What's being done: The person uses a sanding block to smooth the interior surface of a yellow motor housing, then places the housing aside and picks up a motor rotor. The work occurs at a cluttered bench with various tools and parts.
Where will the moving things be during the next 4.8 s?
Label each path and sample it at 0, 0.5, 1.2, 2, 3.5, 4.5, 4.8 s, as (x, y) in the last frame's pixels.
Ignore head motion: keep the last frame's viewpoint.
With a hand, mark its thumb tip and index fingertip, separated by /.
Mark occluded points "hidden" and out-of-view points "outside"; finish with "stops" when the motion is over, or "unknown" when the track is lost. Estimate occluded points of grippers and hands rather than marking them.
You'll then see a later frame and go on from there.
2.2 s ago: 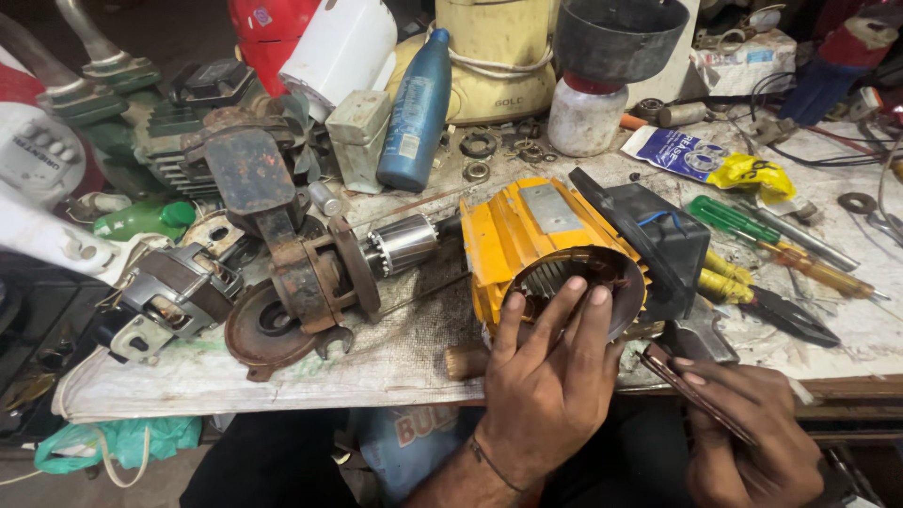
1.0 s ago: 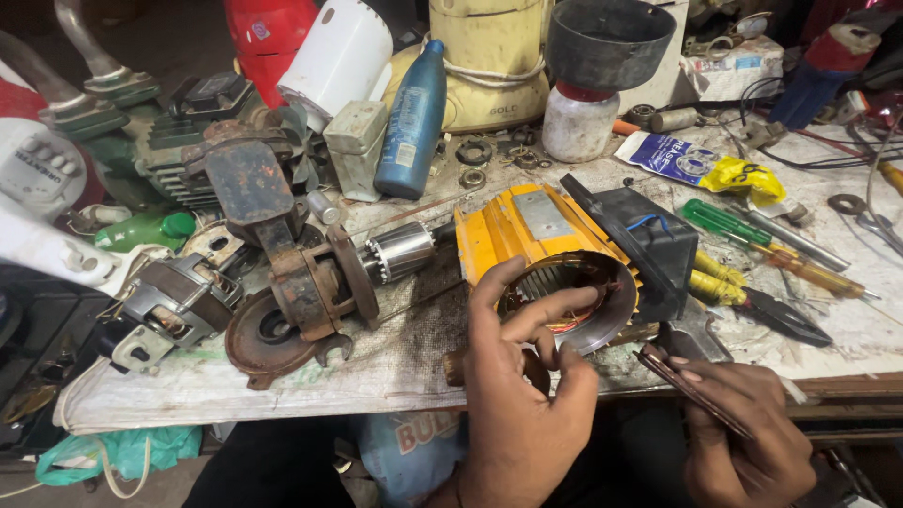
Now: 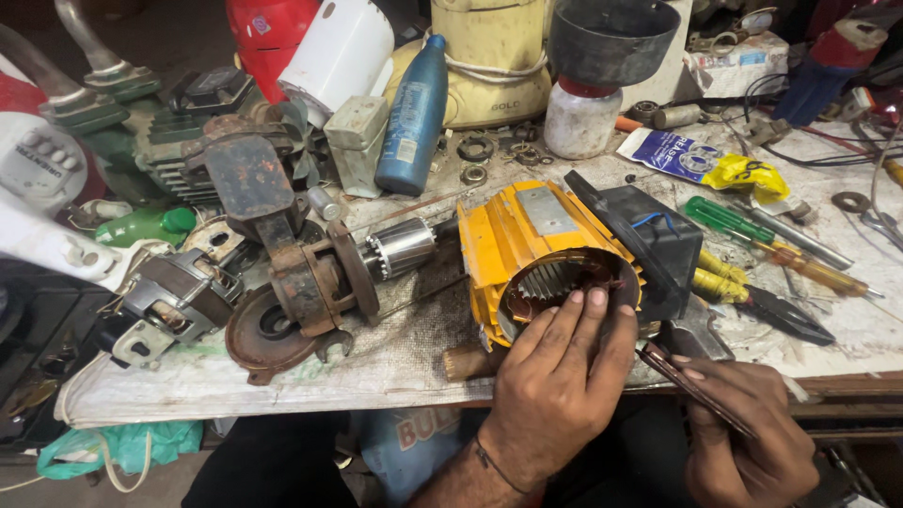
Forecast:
yellow motor housing: (550, 257) (582, 229) (630, 199) (656, 195) (657, 263) outside outside
folded brown sandpaper (sanding block): (696, 391) (724, 361) (754, 326) (777, 316) (838, 450) outside outside
left hand: (615, 343)/(623, 307) (649, 306)/(659, 260) (682, 275)/(696, 217) (701, 264)/(706, 231) (715, 377)/(743, 311) outside unknown
right hand: (686, 386)/(696, 369) (714, 359)/(723, 344) (746, 323)/(752, 312) (772, 316)/(778, 300) (821, 441)/(838, 419) outside outside

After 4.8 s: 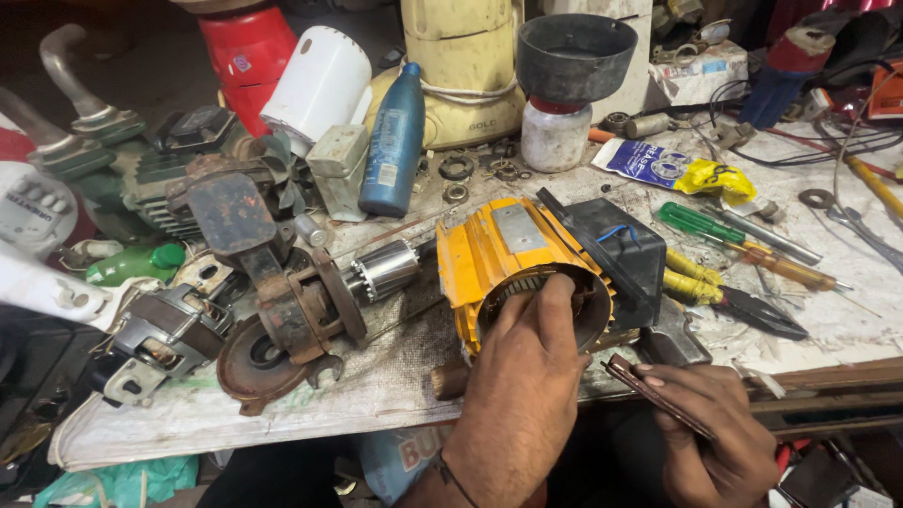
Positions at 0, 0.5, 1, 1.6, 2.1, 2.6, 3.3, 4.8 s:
yellow motor housing: (526, 272) (575, 241) (544, 240) (579, 210) (573, 206) (584, 200) (573, 198) (583, 184)
folded brown sandpaper (sanding block): (659, 398) (690, 346) (655, 342) (678, 302) (674, 296) (682, 287) (669, 291) (672, 270)
left hand: (575, 355)/(561, 276) (624, 309)/(599, 238) (575, 308)/(576, 252) (618, 264)/(622, 198) (609, 260)/(613, 205) (646, 284)/(611, 198) (654, 286)/(599, 195) (661, 262)/(604, 187)
right hand: (649, 400)/(658, 381) (684, 348)/(689, 331) (648, 343)/(656, 327) (674, 301)/(679, 287) (669, 298)/(672, 284) (676, 286)/(681, 275) (663, 294)/(668, 278) (666, 271)/(670, 259)

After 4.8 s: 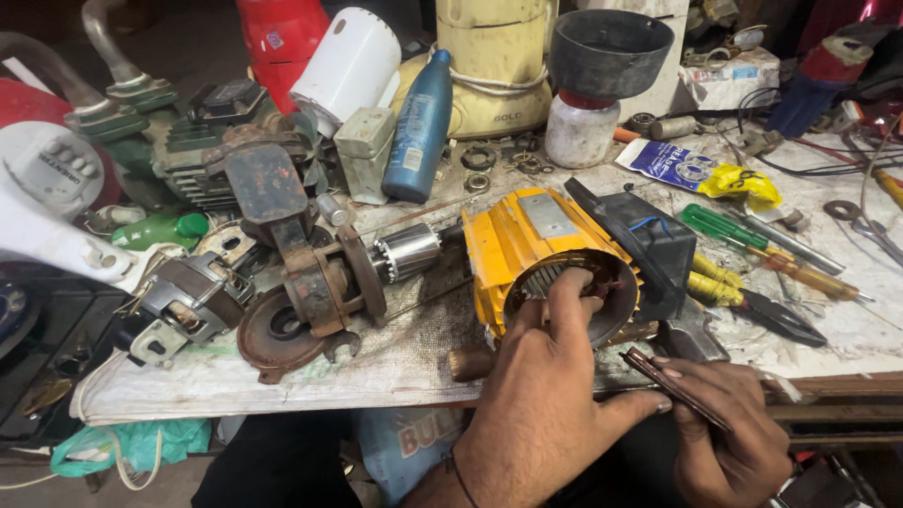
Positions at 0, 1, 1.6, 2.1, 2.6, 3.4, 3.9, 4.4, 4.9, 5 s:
yellow motor housing: (552, 261) (558, 258) (536, 302) (530, 329) (513, 331) (505, 326) (483, 320) (460, 329) (453, 338) (451, 340)
folded brown sandpaper (sanding block): (676, 391) (679, 401) (664, 448) (663, 481) (655, 487) (649, 480) (635, 480) (621, 489) (629, 507) outside
left hand: (658, 407)/(583, 271) (603, 300)/(573, 194) (578, 351)/(536, 240) (580, 379)/(522, 266) (557, 381)/(502, 269) (560, 379)/(491, 263) (538, 378)/(471, 260) (515, 380)/(451, 269) (518, 400)/(445, 278) (516, 401)/(445, 278)
right hand: (666, 390)/(674, 373) (672, 402)/(682, 381) (657, 454)/(664, 430) (656, 485)/(662, 459) (646, 488)/(651, 462) (636, 487)/(643, 461) (626, 487)/(633, 461) (611, 495)/(622, 467) outside/(628, 481) outside/(633, 486)

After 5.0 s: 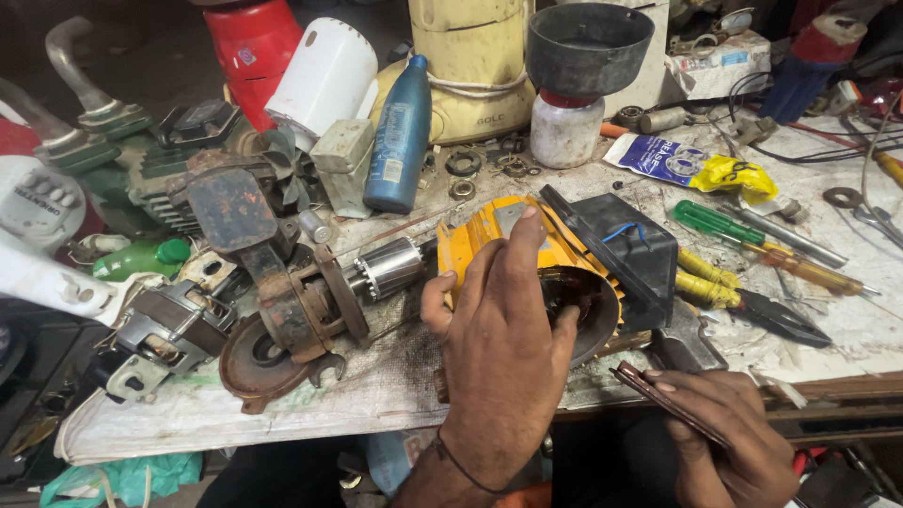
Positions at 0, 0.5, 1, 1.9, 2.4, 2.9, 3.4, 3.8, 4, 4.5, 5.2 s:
yellow motor housing: (529, 270) (525, 270) (508, 263) (476, 257) (454, 275) (449, 281) (438, 318) (465, 356) stops
folded brown sandpaper (sanding block): (672, 405) (671, 403) (634, 400) (718, 287) (610, 385) (571, 389) (570, 437) (567, 500) (547, 471) (537, 454) outside
left hand: (576, 322)/(526, 220) (504, 305)/(459, 209) (500, 308)/(471, 229) (430, 258)/(426, 216) (397, 275)/(392, 235) (387, 289)/(385, 247) (391, 343)/(380, 263) outside/(481, 473) outside/(462, 462) (437, 474)/(456, 407) outside
right hand: (664, 410)/(672, 385) (663, 406)/(670, 383) (647, 412)/(659, 397) (688, 326)/(687, 284) (602, 401)/(573, 355) (558, 418)/(555, 354) (564, 483)/(553, 408) outside outside/(592, 459) (623, 449)/(542, 413) outside/(639, 463)

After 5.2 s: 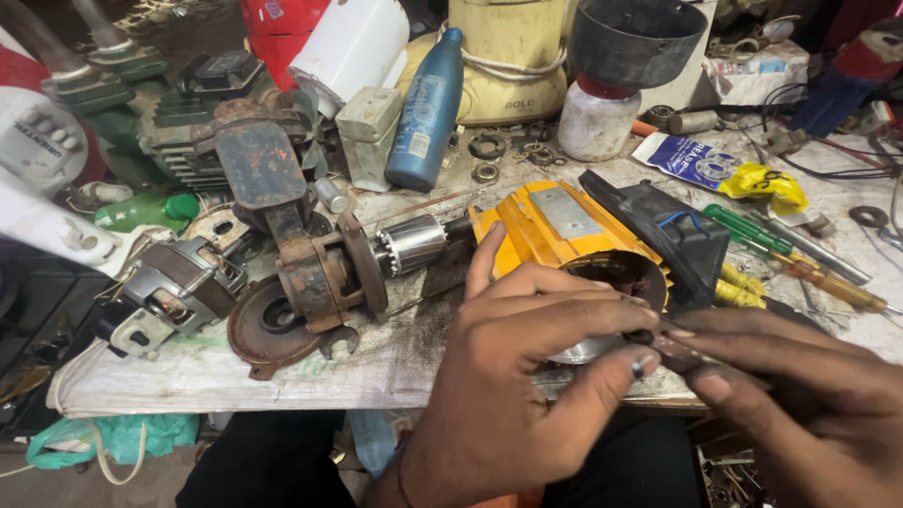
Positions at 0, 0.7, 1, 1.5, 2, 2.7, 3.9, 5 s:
yellow motor housing: (573, 260) (573, 260) (573, 260) (573, 260) (589, 260) (608, 245) (615, 210) (617, 198)
folded brown sandpaper (sanding block): (694, 360) (667, 347) (666, 344) (676, 338) (635, 307) (614, 286) (606, 254) hidden
left hand: (629, 372)/(644, 331) (617, 331)/(623, 322) (617, 320)/(623, 316) (614, 317)/(626, 298) (567, 264)/(549, 217) (589, 254)/(569, 219) (585, 222)/(574, 191) (580, 211)/(571, 182)
right hand: (704, 384)/(681, 344) (683, 373)/(668, 317) (673, 367)/(673, 321) (692, 372)/(676, 311) (653, 342)/(656, 297) (635, 311)/(629, 283) (649, 285)/(621, 248) (621, 272)/(619, 252)

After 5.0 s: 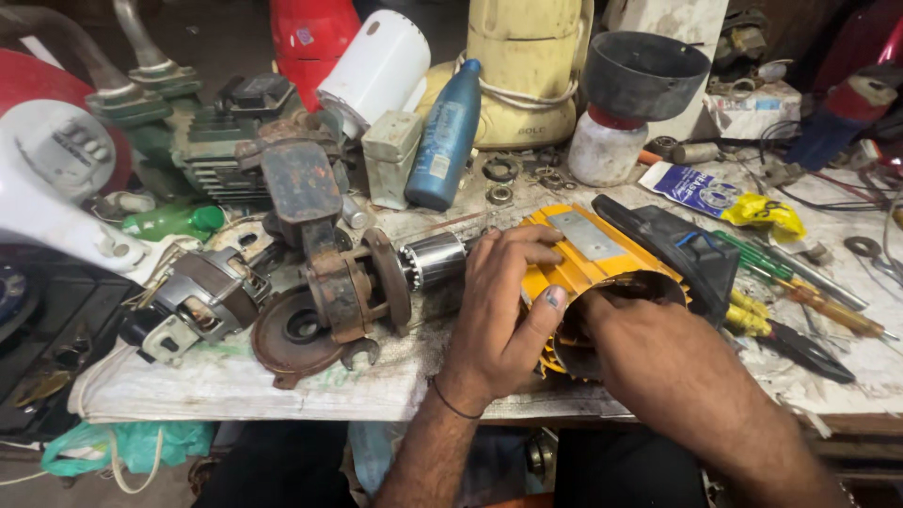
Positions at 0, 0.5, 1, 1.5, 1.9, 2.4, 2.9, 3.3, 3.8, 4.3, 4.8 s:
yellow motor housing: (597, 282) (599, 286) (603, 286) (607, 283) (608, 276) (602, 266) (602, 263) (599, 258) (604, 268) (611, 284) (608, 277)
left hand: (557, 292)/(550, 257) (557, 296)/(549, 259) (554, 294)/(555, 260) (562, 290)/(561, 257) (557, 285)/(561, 252) (550, 277)/(553, 246) (550, 269)/(551, 238) (546, 271)/(549, 241) (550, 282)/(552, 250) (558, 289)/(557, 257) (555, 283)/(552, 252)
right hand: (606, 344)/(603, 321) (604, 358)/(608, 334) (609, 351)/(591, 320) (618, 339)/(603, 324) (617, 337)/(611, 332) (605, 335)/(595, 323) (602, 328)/(600, 311) (605, 337)/(593, 308) (614, 335)/(609, 331) (624, 348)/(628, 353) (615, 334)/(617, 337)

